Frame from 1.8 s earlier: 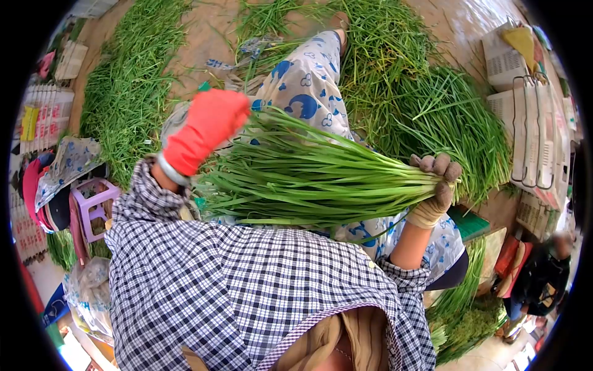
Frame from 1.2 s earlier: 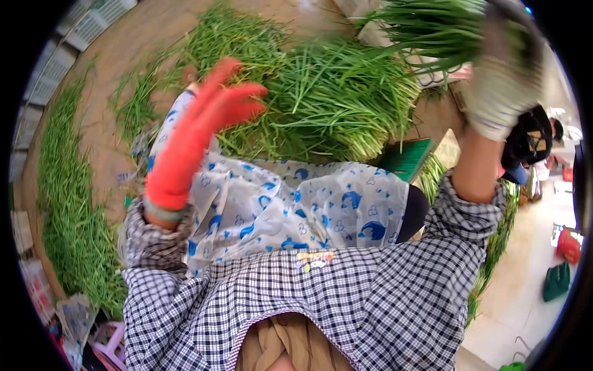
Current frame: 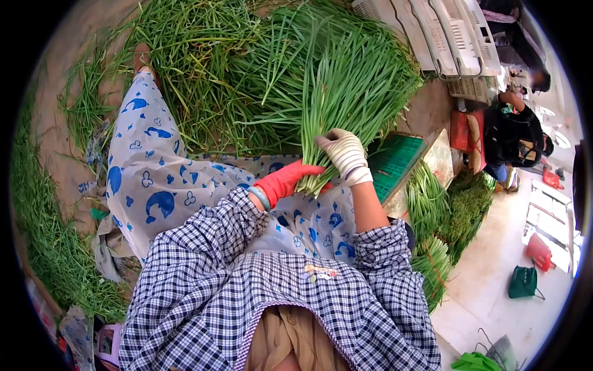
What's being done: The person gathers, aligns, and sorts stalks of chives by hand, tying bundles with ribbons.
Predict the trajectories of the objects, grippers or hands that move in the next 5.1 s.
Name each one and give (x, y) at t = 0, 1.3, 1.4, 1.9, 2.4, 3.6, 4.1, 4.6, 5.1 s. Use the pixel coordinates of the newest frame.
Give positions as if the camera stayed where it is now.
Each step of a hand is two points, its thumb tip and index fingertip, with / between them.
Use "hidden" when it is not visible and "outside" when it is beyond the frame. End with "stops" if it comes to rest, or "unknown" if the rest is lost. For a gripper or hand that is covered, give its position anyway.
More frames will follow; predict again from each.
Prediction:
bunch of green chives: (338, 107) (333, 111) (334, 112) (336, 110) (338, 110) (327, 122) (338, 110) stops
left hand: (321, 165)/(328, 165) (307, 158)/(325, 155) (306, 159)/(325, 157) (322, 154)/(330, 159) (323, 152)/(332, 160) (318, 144)/(334, 158) (321, 146)/(336, 157) (327, 169)/(334, 166) (325, 169)/(332, 170)
right hand: (319, 138)/(328, 138) (326, 163)/(325, 152) (319, 169)/(314, 158) (321, 168)/(321, 165) (324, 178)/(327, 173) (349, 89)/(356, 59) (318, 184)/(327, 168) (349, 113)/(358, 101) (359, 35)/(362, 31)

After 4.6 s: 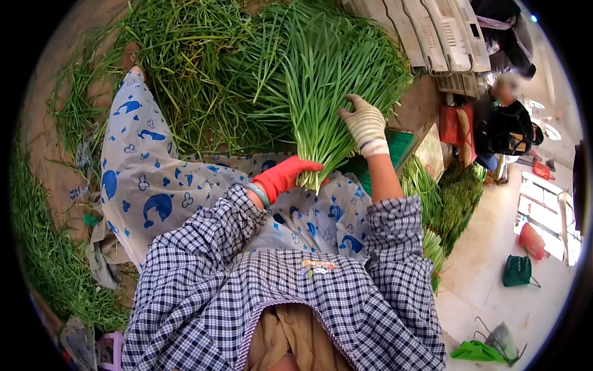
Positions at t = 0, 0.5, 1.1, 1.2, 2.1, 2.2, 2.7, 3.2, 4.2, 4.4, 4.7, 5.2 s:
bunch of green chives: (326, 107) (330, 107) (321, 110) (317, 118) (331, 110) (332, 108) (328, 105) (327, 107) (325, 107) (325, 102) (325, 112) (334, 113)
left hand: (322, 166)/(328, 163) (319, 166)/(326, 166) (317, 167)/(323, 166) (317, 168)/(324, 165) (316, 166)/(324, 163) (316, 164)/(324, 164) (329, 170)/(338, 161) (326, 174)/(330, 159) (313, 151)/(326, 154) (313, 152)/(323, 156) (315, 143)/(330, 151) (310, 140)/(325, 150)
right hand: (342, 110)/(350, 98) (355, 34)/(358, 30) (318, 49)/(321, 1) (302, 113)/(282, 68) (333, 176)/(323, 163) (332, 181)/(325, 168) (330, 176)/(327, 164) (318, 150)/(315, 143) (337, 144)/(336, 144) (307, 162)/(308, 161) (337, 168)/(346, 138) (320, 186)/(331, 163)

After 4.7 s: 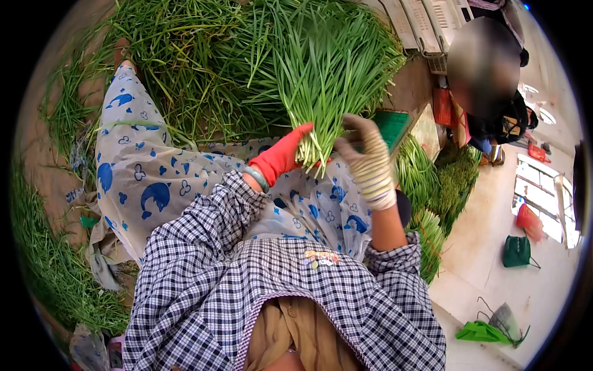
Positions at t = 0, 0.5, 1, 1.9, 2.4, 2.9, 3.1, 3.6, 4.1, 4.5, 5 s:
bunch of green chives: (320, 93) (329, 94) (322, 90) (327, 94) (325, 93) (322, 95) (326, 91) (330, 87) (209, 111) (220, 128) (299, 49)
left hand: (311, 125)/(326, 132) (306, 122)/(321, 131) (313, 133)/(322, 137) (319, 146)/(328, 144) (316, 143)/(322, 148) (316, 146)/(324, 146) (318, 145)/(326, 146) (324, 147)/(329, 139) (56, 58)/outside unknown
right hand: (336, 147)/(344, 116) (318, 166)/(328, 143) (316, 163)/(319, 146) (233, 253)/(210, 223) (333, 135)/(334, 141) (371, 106)/(363, 107) (248, 157)/(238, 135) (351, 136)/(355, 123) (388, 135)/(395, 125) (392, 141)/(406, 126) (181, 167)/(206, 84)

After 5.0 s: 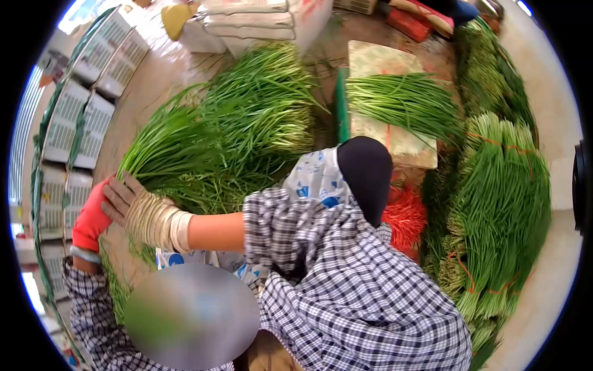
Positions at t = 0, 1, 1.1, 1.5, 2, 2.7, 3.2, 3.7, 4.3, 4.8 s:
bunch of green chives: (167, 148) (149, 229) (144, 232) (165, 242) (168, 247) (164, 260) (165, 239) (142, 222) (159, 233) (197, 186)
left hand: (124, 185)/(123, 154) (97, 234)/(100, 203) (99, 238)/(98, 210) (110, 247)/(120, 220) (125, 254)/(134, 236) (134, 282)/(134, 265) (132, 275)/(131, 249) (163, 265)/(175, 248) (161, 278)/(169, 259) (157, 263)/(167, 257)
right hand: (127, 226)/(105, 200) (161, 219)/(152, 215) (160, 224)/(155, 210) (148, 200)/(144, 198) (164, 189)/(162, 182) (105, 237)/(105, 228) (98, 148)/(99, 152) (126, 70)/(117, 69) (240, 230)/(229, 224) (170, 267)/(131, 255)

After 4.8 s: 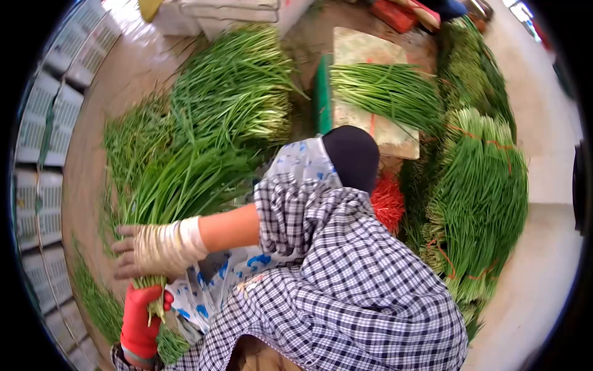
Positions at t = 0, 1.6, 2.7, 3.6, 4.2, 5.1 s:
bunch of green chives: (176, 195) (397, 87) (398, 82) (403, 95) (391, 104) (400, 98)
left hand: (149, 282)/(156, 272) (310, 84)/(312, 78) (384, 95)/(386, 86) (387, 91)/(369, 72) (374, 108)/(375, 67) (368, 112)/(373, 86)
right hand: (160, 281)/(121, 277) (383, 89)/(384, 62) (390, 83)/(391, 61) (372, 102)/(380, 67) (430, 79)/(427, 69) (374, 112)/(376, 72)

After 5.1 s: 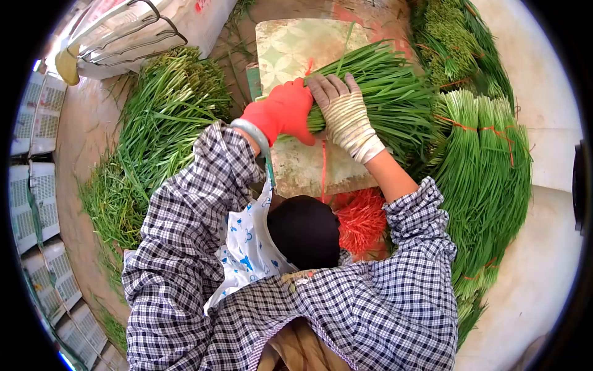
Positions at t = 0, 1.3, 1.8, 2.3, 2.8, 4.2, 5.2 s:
bunch of green chives: (357, 102) (350, 91) (348, 94) (354, 92) (354, 92) (355, 95) (357, 107)
red ribbon: (324, 165) (326, 93) (330, 106) (327, 95) (326, 96) (332, 111) (334, 111)
left hand: (311, 138)/(315, 95) (308, 125)/(304, 83) (318, 115)/(306, 77) (310, 73)/(311, 67) (315, 73)/(311, 72) (324, 131)/(316, 79) (311, 120)/(307, 113)
right hand: (320, 132)/(312, 79) (326, 61)/(323, 61) (315, 72)/(321, 72) (316, 72)/(324, 72) (318, 75)/(323, 74) (342, 122)/(345, 123) (362, 87)/(354, 88)

